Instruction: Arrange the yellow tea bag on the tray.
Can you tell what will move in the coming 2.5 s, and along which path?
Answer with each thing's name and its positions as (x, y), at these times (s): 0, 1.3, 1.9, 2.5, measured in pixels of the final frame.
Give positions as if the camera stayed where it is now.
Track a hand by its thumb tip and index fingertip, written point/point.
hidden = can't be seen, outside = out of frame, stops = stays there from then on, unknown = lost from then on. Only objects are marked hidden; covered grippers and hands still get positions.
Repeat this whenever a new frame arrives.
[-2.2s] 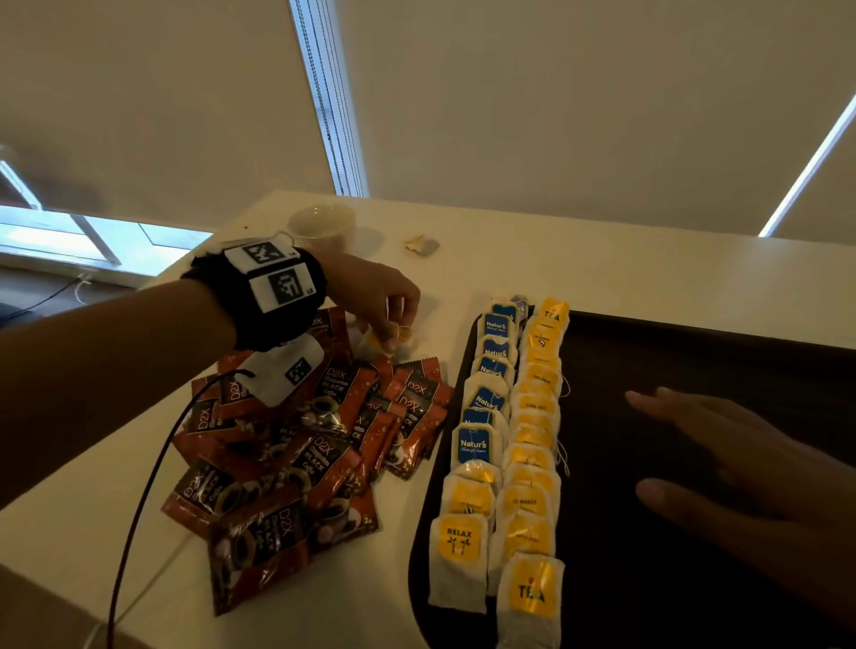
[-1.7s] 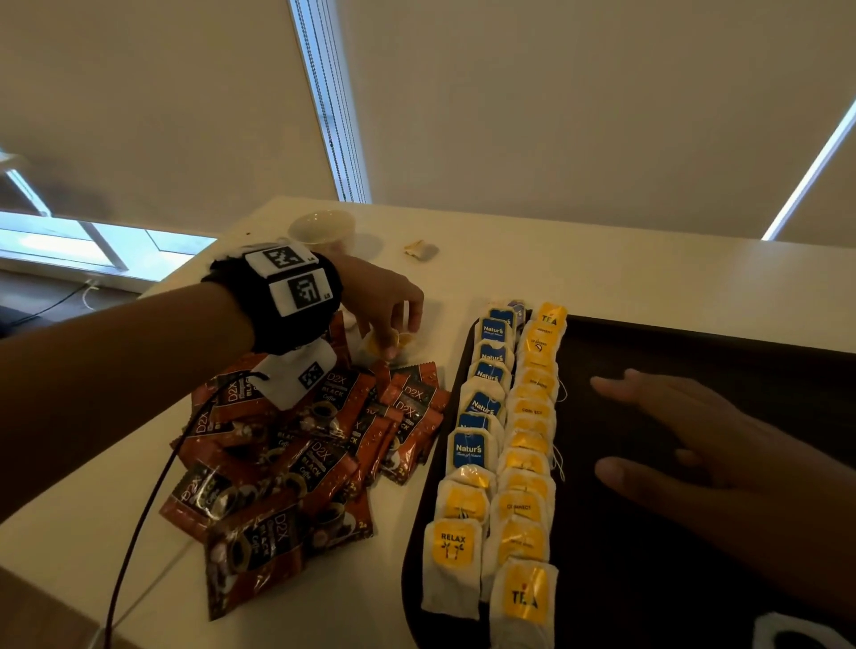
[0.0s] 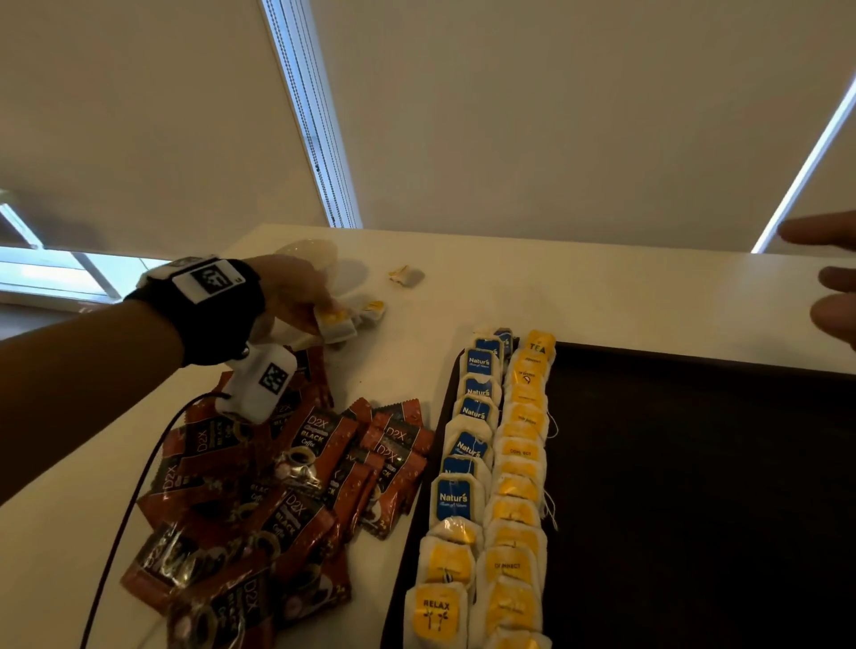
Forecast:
bunch of yellow tea bags: hidden hidden (470, 598) (459, 543)

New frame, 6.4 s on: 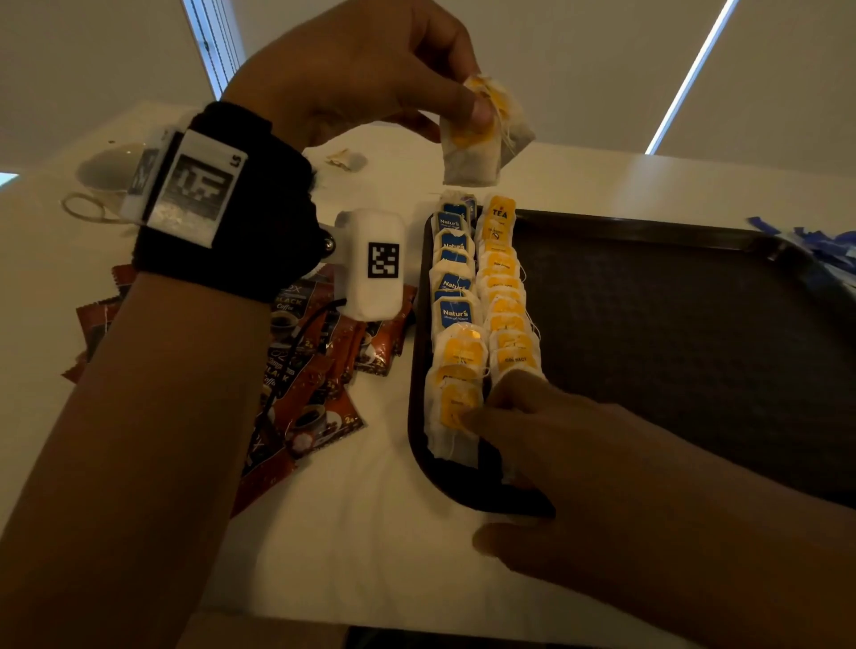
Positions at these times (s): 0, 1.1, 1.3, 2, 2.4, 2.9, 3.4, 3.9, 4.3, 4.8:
bunch of yellow tea bags: (481, 131) (496, 229) (498, 233) (504, 249) (489, 157) (491, 164) (488, 167) (487, 171) (488, 206) (510, 237)
yellow tea bag: hidden hidden hidden hidden (543, 301) (492, 429) (478, 431) (471, 444) (474, 437) (474, 437)
left hand: (489, 110)/(486, 109) (503, 214)/(509, 211) (515, 214)/(517, 216) (530, 224)/(531, 223) (507, 136)/(506, 133) (508, 147)/(505, 141) (506, 148)/(501, 141) (508, 154)/(503, 147) (510, 184)/(508, 181) (550, 214)/(570, 205)
right hand: (513, 493)/(519, 443) (535, 187)/(512, 210) (520, 215)/(509, 195) (528, 251)/(526, 164) (552, 285)/(540, 270) (498, 418)/(491, 386) (474, 407)/(468, 393) (471, 445)/(441, 388) (516, 267)/(536, 287) (550, 225)/(548, 192)

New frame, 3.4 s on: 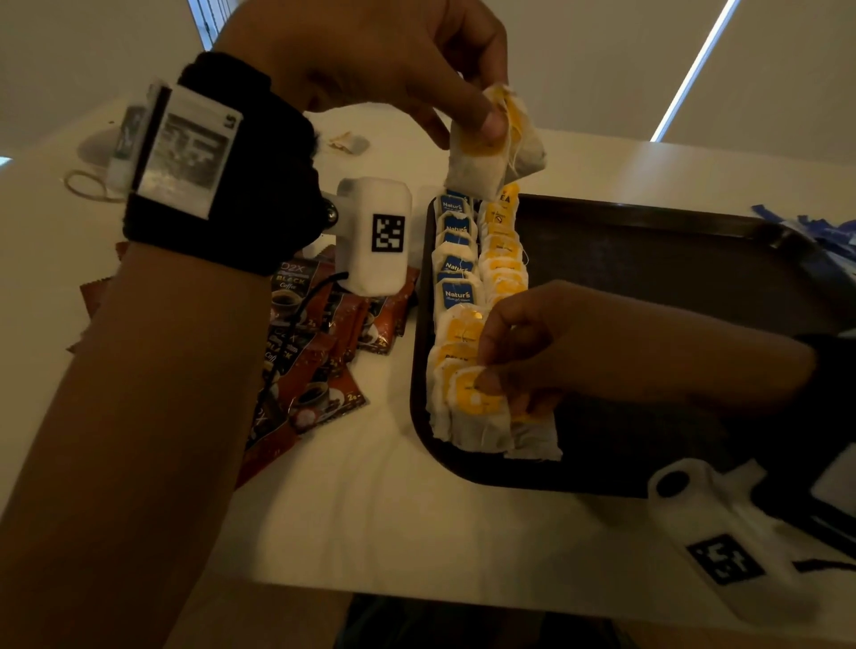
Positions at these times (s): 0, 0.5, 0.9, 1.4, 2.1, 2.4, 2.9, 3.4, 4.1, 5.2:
bunch of yellow tea bags: (492, 143) (492, 147) (493, 181) (517, 212) (532, 182) (530, 175) (508, 226) (509, 220) (502, 213) (552, 263)
yellow tea bag: hidden hidden hidden (560, 211) (606, 226) (583, 374) (547, 417) (550, 425) (534, 393) (572, 433)
left hand: (511, 123)/(506, 117) (513, 129)/(508, 123) (515, 160)/(512, 157) (555, 190)/(575, 182) (569, 159)/(577, 149) (556, 144)/(560, 136) (536, 193)/(539, 192) (536, 191)/(539, 188) (525, 183)/(538, 180) (557, 239)/(563, 233)
right hand: (475, 384)/(469, 371) (472, 423)/(442, 367) (520, 242)/(539, 263) (554, 201)/(553, 169) (623, 220)/(613, 211) (637, 375)/(589, 357) (556, 416)/(542, 374) (567, 431)/(539, 381) (528, 379)/(536, 380) (598, 516)/(585, 460)

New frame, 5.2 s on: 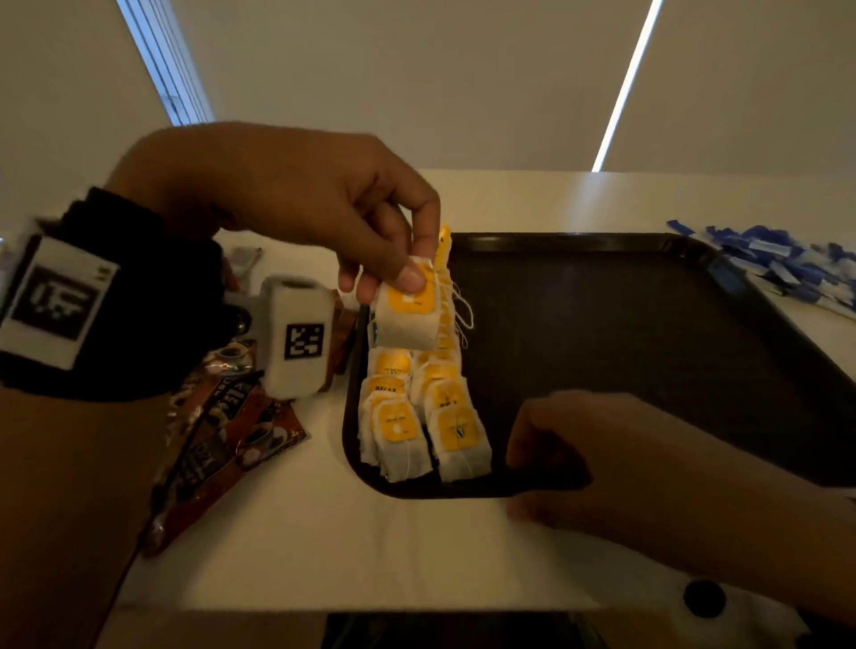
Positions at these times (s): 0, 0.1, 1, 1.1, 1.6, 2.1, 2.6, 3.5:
bunch of yellow tea bags: (408, 306) (431, 358) (416, 414) (415, 419) (409, 440) (409, 432) (409, 427) hidden
left hand: (421, 285)/(429, 279) (439, 338)/(440, 327) (443, 495)/(463, 464) (394, 528)/(439, 490) (363, 546)/(418, 501) (357, 513)/(409, 478) (524, 617)/(523, 461) (497, 529)/(463, 396)
right hand: (493, 514)/(485, 466) (507, 556)/(476, 474) (507, 582)/(470, 456) (507, 585)/(467, 457) (511, 576)/(465, 457) (511, 579)/(466, 457) (515, 577)/(468, 454) (503, 550)/(483, 419)

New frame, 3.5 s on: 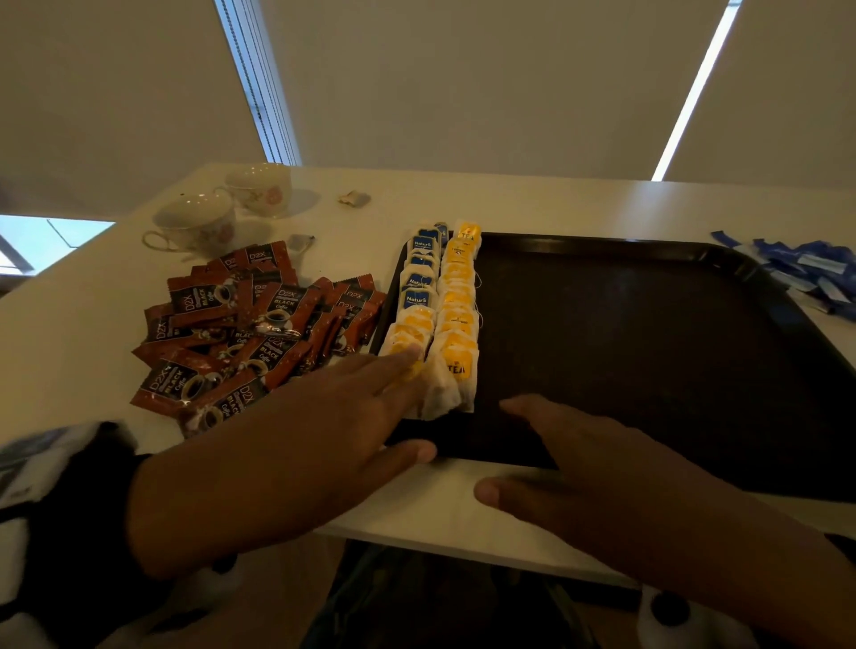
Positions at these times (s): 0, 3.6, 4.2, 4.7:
yellow Relax tea bag: (353, 199) hidden (447, 352) (457, 407)

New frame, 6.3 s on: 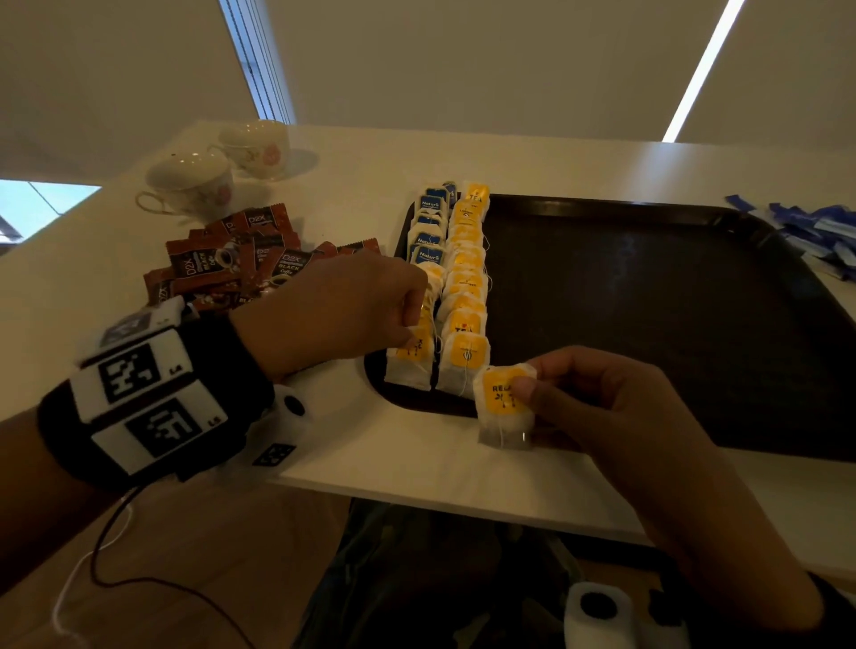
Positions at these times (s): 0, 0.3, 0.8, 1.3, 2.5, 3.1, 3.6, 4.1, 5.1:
yellow Relax tea bag: (504, 404) (484, 393) (445, 351) (414, 353) (412, 364) stops
left hand: (421, 332)/(419, 316) (426, 320)/(423, 289) (435, 351)/(426, 348) (409, 354)/(408, 355) (410, 232)/(415, 214) (416, 190)/(432, 240) (383, 126)/(374, 191) (413, 83)/(400, 157) (426, 94)/(416, 155)
right hand: (518, 385)/(509, 375) (495, 370)/(493, 361) (473, 360)/(477, 342) (396, 428)/(400, 362) (464, 303)/(503, 269) (486, 197)/(456, 255) (492, 175)/(464, 228) (489, 138)/(459, 201) (491, 115)/(489, 164)

